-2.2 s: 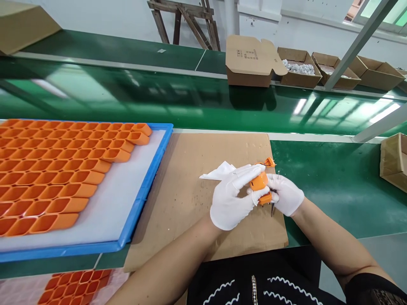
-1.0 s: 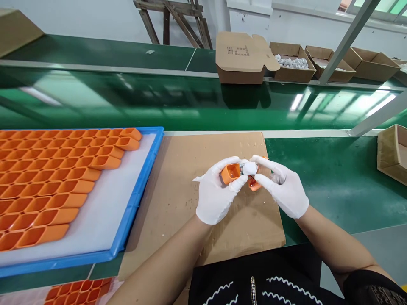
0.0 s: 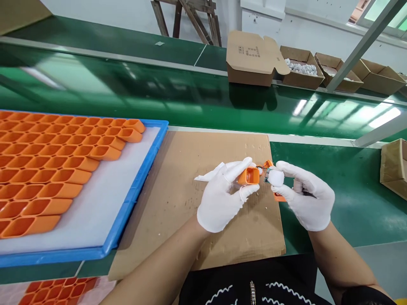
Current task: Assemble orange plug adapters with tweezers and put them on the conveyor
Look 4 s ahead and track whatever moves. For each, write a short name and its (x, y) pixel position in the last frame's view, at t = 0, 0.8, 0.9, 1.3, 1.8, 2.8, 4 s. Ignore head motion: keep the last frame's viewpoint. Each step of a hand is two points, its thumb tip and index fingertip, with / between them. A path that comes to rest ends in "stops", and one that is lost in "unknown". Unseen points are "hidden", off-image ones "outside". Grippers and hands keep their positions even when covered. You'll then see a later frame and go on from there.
orange plug adapter: (249, 176) (252, 184) (251, 185) (252, 185) (253, 188) (254, 188) (257, 197)
metal tweezers: (305, 192) (296, 204) (297, 204) (298, 208) hidden hidden hidden
right hand: (274, 184)/(280, 165) (271, 188)/(274, 174) (271, 189)/(275, 174) (274, 189)/(275, 176) (277, 191)/(276, 175) (276, 190)/(259, 176) (260, 197)/(257, 200)

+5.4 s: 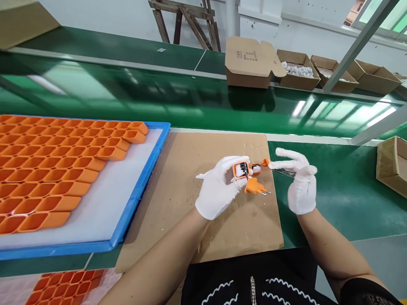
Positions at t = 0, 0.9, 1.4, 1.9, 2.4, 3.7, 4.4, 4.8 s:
orange plug adapter: (241, 171) (251, 174) (254, 176) (256, 179) (252, 171) (251, 174) (248, 212) (231, 208)
metal tweezers: (284, 173) (261, 171) (261, 172) (264, 172) (258, 181) (280, 157) (288, 151) (292, 148)
left hand: (251, 179)/(249, 162) (252, 182)/(253, 166) (253, 184)/(257, 170) (252, 187)/(258, 173) (247, 177)/(249, 165) (251, 180)/(254, 165) (262, 204)/(272, 190) (258, 189)/(260, 170)
right hand: (314, 169)/(274, 169) (284, 180)/(261, 166) (284, 179)/(261, 166) (273, 173)/(258, 167) (279, 184)/(257, 175) (279, 157)/(273, 149) (286, 139)/(286, 131) (291, 149)/(287, 145)

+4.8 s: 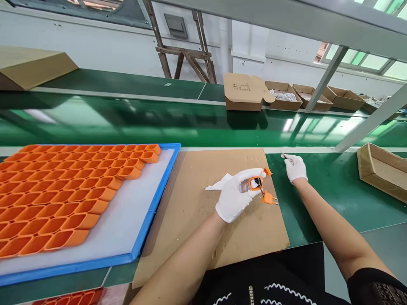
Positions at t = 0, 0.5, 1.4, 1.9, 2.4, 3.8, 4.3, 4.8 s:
orange plug adapter: (256, 183) (258, 180) (244, 174) (236, 169) hidden (205, 134) stops
orange plug adapter: (267, 172) (267, 172) (267, 172) (267, 172) (267, 172) (271, 179) (262, 179) (265, 182)
metal tweezers: (286, 158) (281, 159) (278, 165) (277, 162) (276, 160) (276, 164) (283, 164) (286, 181)
left hand: (263, 190)/(263, 174) (262, 183)/(265, 174) (237, 168)/(250, 168) (242, 162)/(238, 163) unknown
right hand: (286, 158)/(282, 155) (282, 163)/(278, 161) (278, 168)/(275, 166) unknown

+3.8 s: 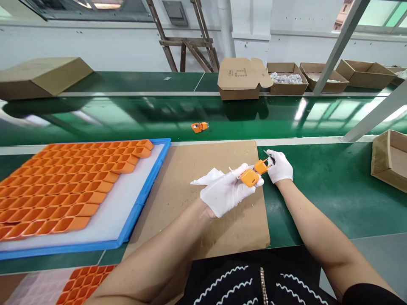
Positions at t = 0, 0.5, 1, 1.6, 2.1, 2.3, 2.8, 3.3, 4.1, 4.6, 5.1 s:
orange plug adapter: (251, 177) (245, 176) (242, 181) (242, 178) (238, 178) (237, 175) (231, 175) (232, 178) (235, 180) stops
metal tweezers: (269, 158) (273, 159) (263, 181) (267, 174) (259, 176) (257, 177) (250, 179) (251, 181) (250, 183) (249, 185) (250, 181)
left hand: (246, 165)/(255, 171) (249, 182)/(248, 171) (244, 185)/(245, 172) (245, 185)/(245, 170) (241, 188)/(243, 171) (239, 184)/(240, 166) (235, 182)/(238, 165) (236, 184)/(240, 168) (239, 187)/(243, 173) stops
right hand: (270, 160)/(268, 152) (264, 157)/(262, 153) (249, 182)/(241, 165) (251, 178)/(252, 155) (261, 165)/(260, 155) (270, 163)/(262, 156) (269, 171)/(250, 173) (264, 174)/(252, 177) (272, 176)/(255, 177) (267, 176)/(250, 179) (265, 173)/(251, 177)

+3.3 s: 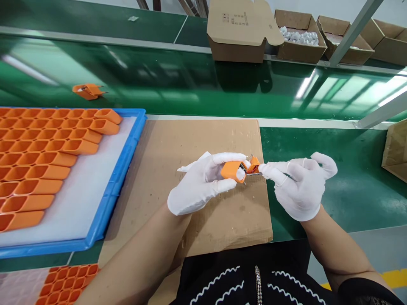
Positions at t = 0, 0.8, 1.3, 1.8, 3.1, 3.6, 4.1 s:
orange plug adapter: (234, 172) (237, 174) (237, 173) (240, 173) (245, 176) (250, 180) (248, 174)
metal tweezers: (257, 174) (257, 177) (255, 180) (257, 175) (268, 184) (275, 167) (260, 199)
left hand: (240, 181)/(245, 159) (243, 183)/(249, 165) (245, 183)/(248, 164) (245, 186)/(249, 165) (255, 196)/(245, 166) (251, 188)/(250, 167) (250, 183)/(252, 161)
right hand: (274, 166)/(259, 169) (284, 170)/(262, 170) (277, 169)/(257, 173) (276, 165)/(259, 170) (250, 184)/(249, 172) (253, 175)/(260, 191) (253, 179)/(247, 174)

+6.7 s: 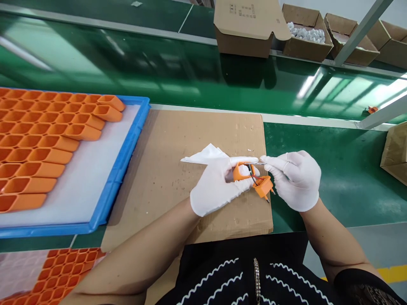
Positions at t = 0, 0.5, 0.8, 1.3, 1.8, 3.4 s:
orange plug adapter: (244, 171) (246, 173) (245, 173) (245, 173) (218, 138) (215, 83)
metal tweezers: (259, 163) (261, 165) (260, 165) (260, 165) (277, 146) (267, 138)
white tissue: (205, 155) (205, 155) (205, 155) (205, 155) (205, 155) (223, 159)
left hand: (258, 182)/(262, 162) (257, 185)/(261, 163) (257, 185)/(261, 163) (258, 185)/(261, 163) (226, 142)/(218, 123) (215, 164)/(214, 160)
right hand: (270, 161)/(261, 160) (270, 161)/(262, 161) (269, 161)/(261, 161) (270, 162)/(261, 162) (278, 144)/(273, 147) (268, 141)/(262, 148)

